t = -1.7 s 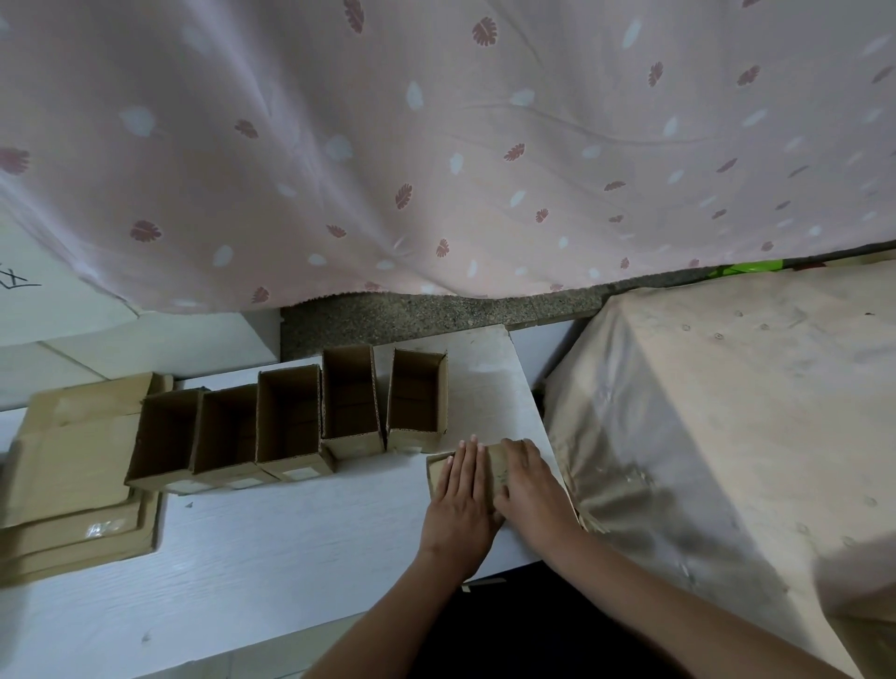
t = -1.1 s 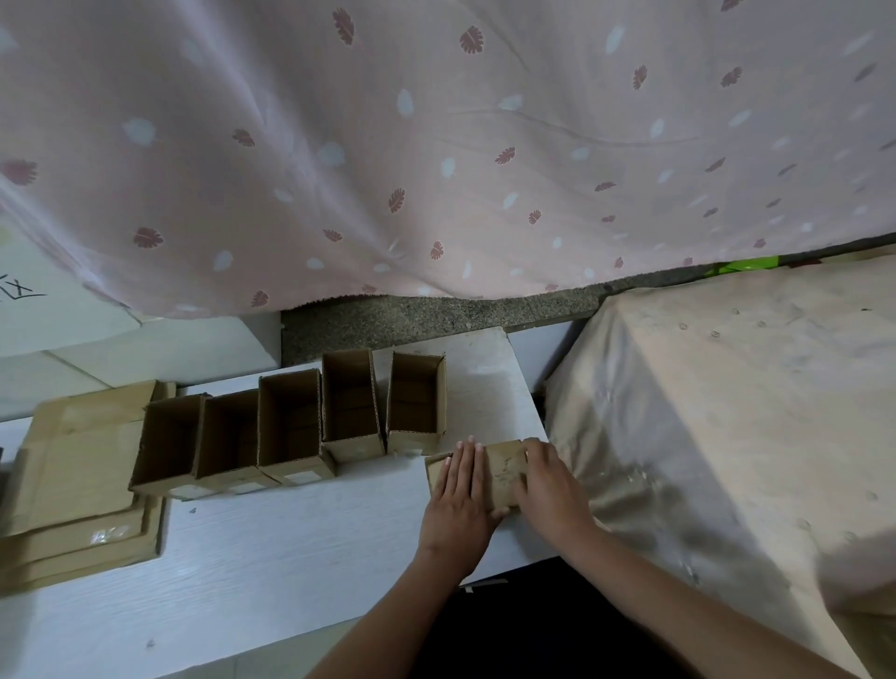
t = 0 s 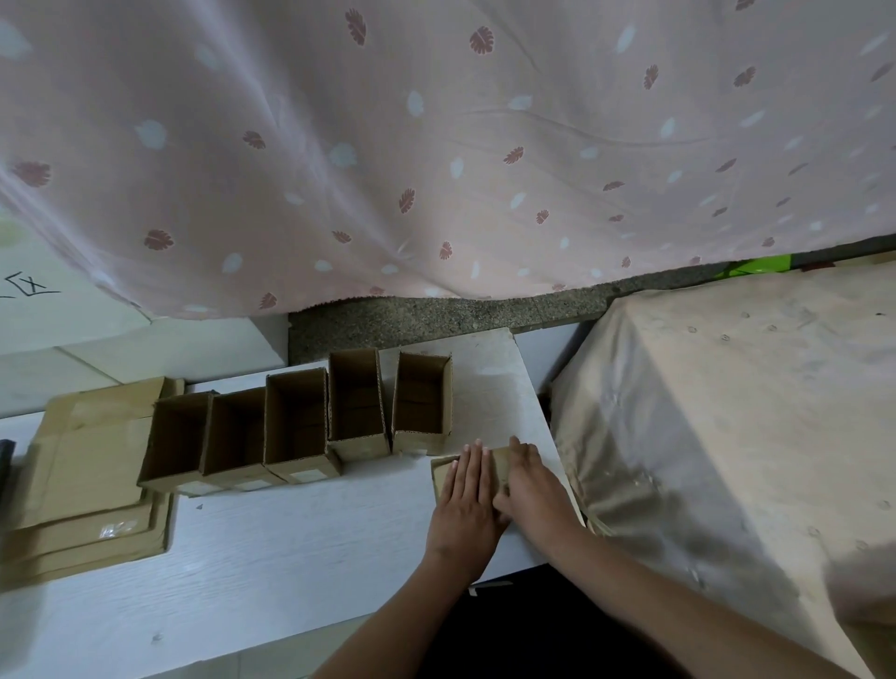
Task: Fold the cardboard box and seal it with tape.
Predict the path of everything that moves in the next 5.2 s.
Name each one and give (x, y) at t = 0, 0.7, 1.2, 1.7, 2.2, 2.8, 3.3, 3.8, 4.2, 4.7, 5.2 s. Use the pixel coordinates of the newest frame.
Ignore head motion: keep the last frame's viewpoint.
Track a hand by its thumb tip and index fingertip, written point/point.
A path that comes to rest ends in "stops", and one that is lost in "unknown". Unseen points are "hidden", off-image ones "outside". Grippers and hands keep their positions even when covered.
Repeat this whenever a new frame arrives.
small brown cardboard box with flaps: (487, 482) (488, 480) (487, 480) (514, 468) (554, 469) (504, 492) (478, 491) (481, 492) stops
left hand: (509, 501)/(482, 447) (512, 502)/(481, 445) (509, 503)/(481, 437) (513, 467)/(495, 397) (553, 451)/(547, 424) (506, 527)/(509, 445) (509, 522)/(476, 436) (507, 524)/(478, 441) (506, 526)/(479, 443) (502, 522)/(483, 442) (506, 519)/(513, 442)
right hand: (500, 484)/(515, 432) (499, 477)/(515, 461) (520, 469)/(515, 449) (542, 493)/(550, 407) (554, 427)/(565, 462) (554, 447)/(564, 450) (501, 488)/(495, 470) (496, 474)/(494, 468) (485, 483)/(486, 485) (523, 477)/(547, 473) (555, 466)/(532, 451)

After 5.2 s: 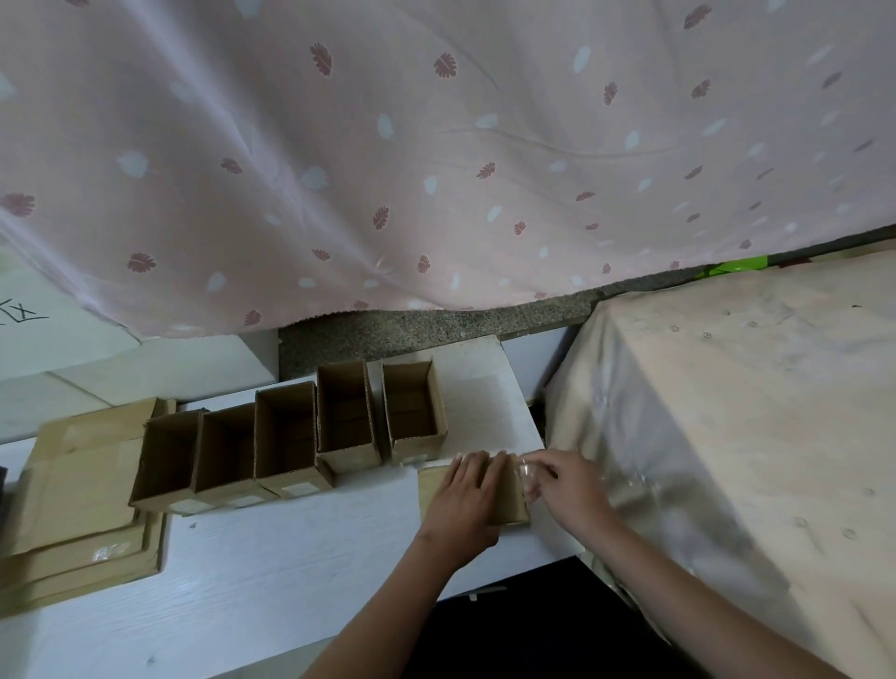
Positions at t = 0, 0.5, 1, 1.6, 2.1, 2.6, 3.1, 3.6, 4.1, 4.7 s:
small brown cardboard box with flaps: (475, 494) (477, 468) (474, 470) (473, 480) (469, 473) (470, 470) (470, 470) (471, 471) (473, 472) (479, 476)
piece of clear yellowish tape: (528, 477) (528, 447) (510, 467) (506, 463) (524, 448) (511, 454) (550, 441) (532, 465) (555, 453) (541, 463)
left hand: (496, 523)/(500, 446) (484, 509)/(464, 442) (461, 514)/(449, 446) (448, 515)/(437, 450) (439, 509)/(425, 438) (487, 486)/(468, 439) (488, 489)/(465, 440) (488, 489)/(465, 440) (487, 490)/(465, 442) (486, 518)/(477, 443)
right hand: (541, 468)/(517, 454) (538, 452)/(526, 442) (512, 478)/(507, 470) (502, 469)/(526, 459) (515, 451)/(525, 445) (517, 463)/(502, 449) (544, 454)/(546, 444) (538, 468)/(546, 464) (546, 471)/(545, 453) (529, 478)/(532, 457)

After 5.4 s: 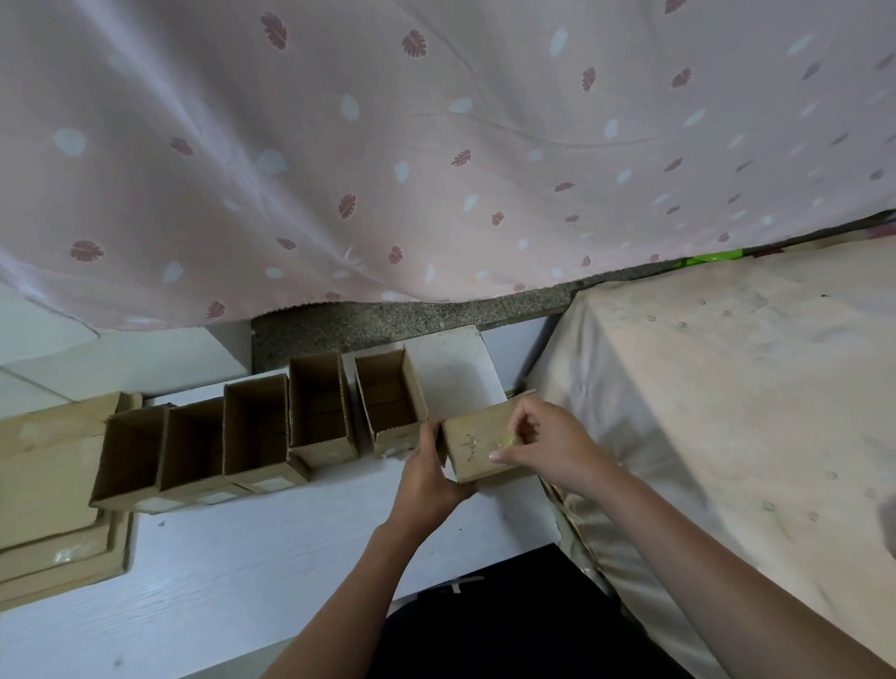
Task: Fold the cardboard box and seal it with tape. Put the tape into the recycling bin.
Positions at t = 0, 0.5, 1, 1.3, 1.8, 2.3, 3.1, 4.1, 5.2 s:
small brown cardboard box with flaps: (487, 442) (467, 461) (465, 465) (466, 463) (470, 466) stops
piece of clear yellowish tape: (508, 442) (492, 453) (480, 458) (483, 470) (504, 446) (489, 457) (101, 615) outside hidden
left hand: (487, 490)/(452, 427) (452, 505)/(436, 430) (481, 479)/(453, 427) (475, 477)/(447, 427) (485, 479)/(448, 428) (440, 478)/(416, 442) outside outside outside
right hand: (491, 458)/(514, 434) (487, 463)/(482, 454) (467, 476)/(455, 437) (466, 495)/(475, 466) (491, 457)/(496, 430) (481, 465)/(470, 450) (87, 636)/(85, 598) outside outside

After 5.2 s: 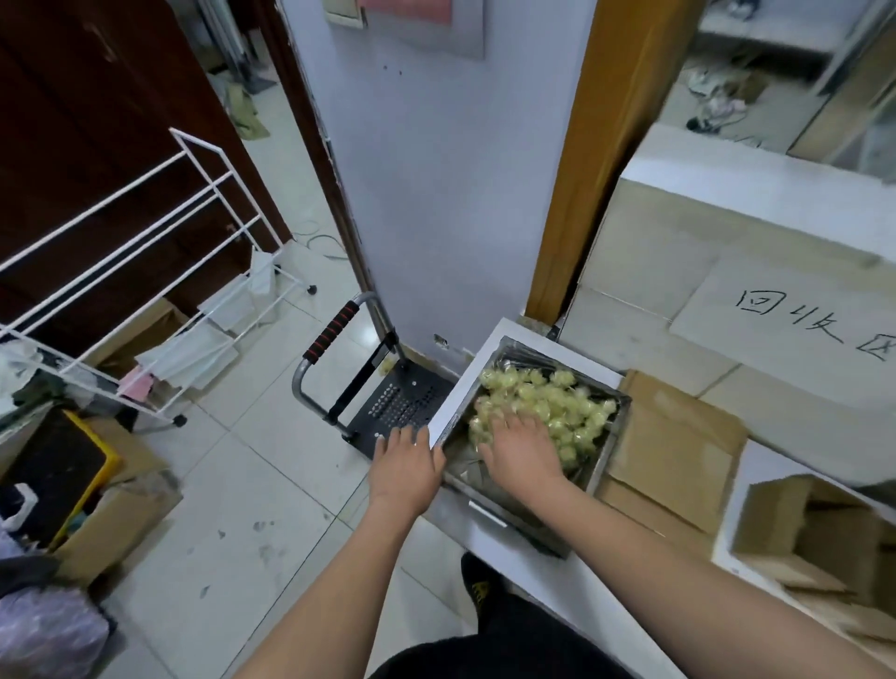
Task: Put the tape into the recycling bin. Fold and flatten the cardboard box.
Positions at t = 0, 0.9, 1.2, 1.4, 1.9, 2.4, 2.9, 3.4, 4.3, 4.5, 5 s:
left hand: (436, 443)/(423, 429) (768, 667)/(739, 612) outside outside outside outside outside outside outside outside outside
right hand: (483, 439)/(494, 411) outside outside outside outside outside outside outside outside outside outside

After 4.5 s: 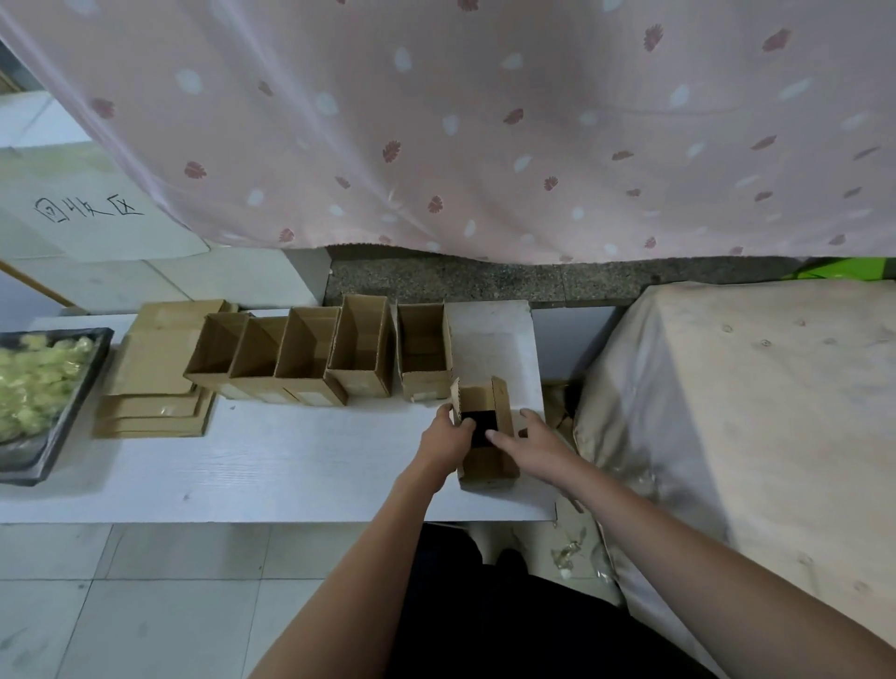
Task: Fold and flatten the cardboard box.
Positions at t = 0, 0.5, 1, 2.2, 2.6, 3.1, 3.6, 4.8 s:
small brown cardboard box with flaps: (484, 437) (489, 436) (490, 436) (499, 439) (499, 431) (500, 445) (490, 459) (487, 461)
left hand: (466, 416)/(453, 403) (465, 414)/(467, 426) (455, 418)/(446, 423) (452, 412)/(454, 412) (456, 401)/(466, 411) (476, 447)/(463, 429) (470, 460)/(463, 432) (480, 459)/(467, 426)
right hand: (485, 427)/(522, 407) (505, 412)/(516, 430) (522, 415)/(531, 419) (530, 428)/(529, 410) (542, 394)/(533, 408) (537, 444)/(543, 440) (515, 446)/(540, 458) (496, 453)/(509, 420)

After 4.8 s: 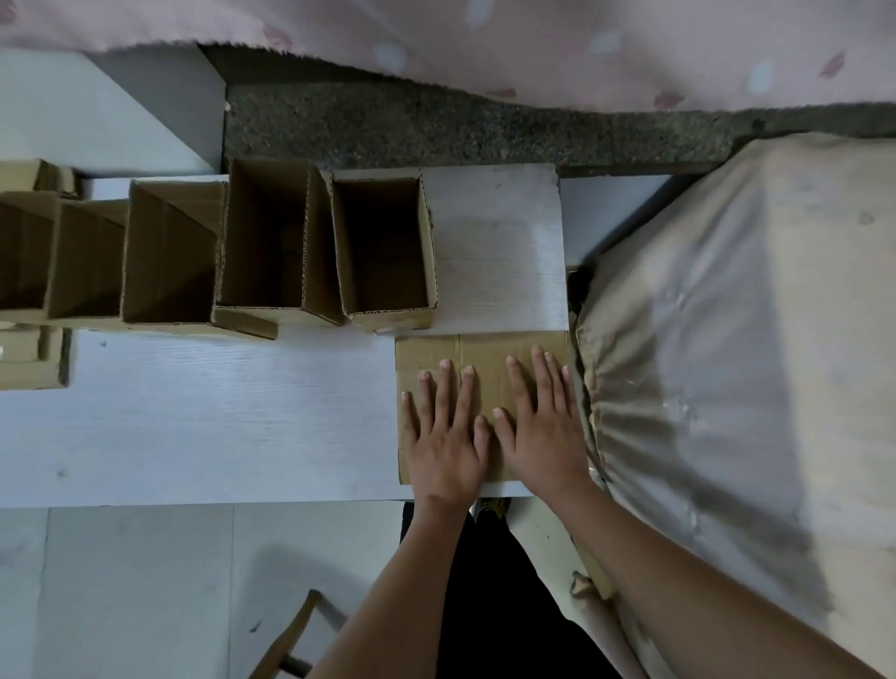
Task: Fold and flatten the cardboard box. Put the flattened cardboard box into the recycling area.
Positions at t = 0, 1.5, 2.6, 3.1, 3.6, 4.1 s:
small brown cardboard box with flaps: (484, 406) (466, 462) outside outside outside outside
left hand: (477, 416)/(459, 371) (450, 496)/(320, 496) outside outside outside outside
right hand: (499, 409)/(519, 361) (496, 438)/(497, 421) outside outside outside outside

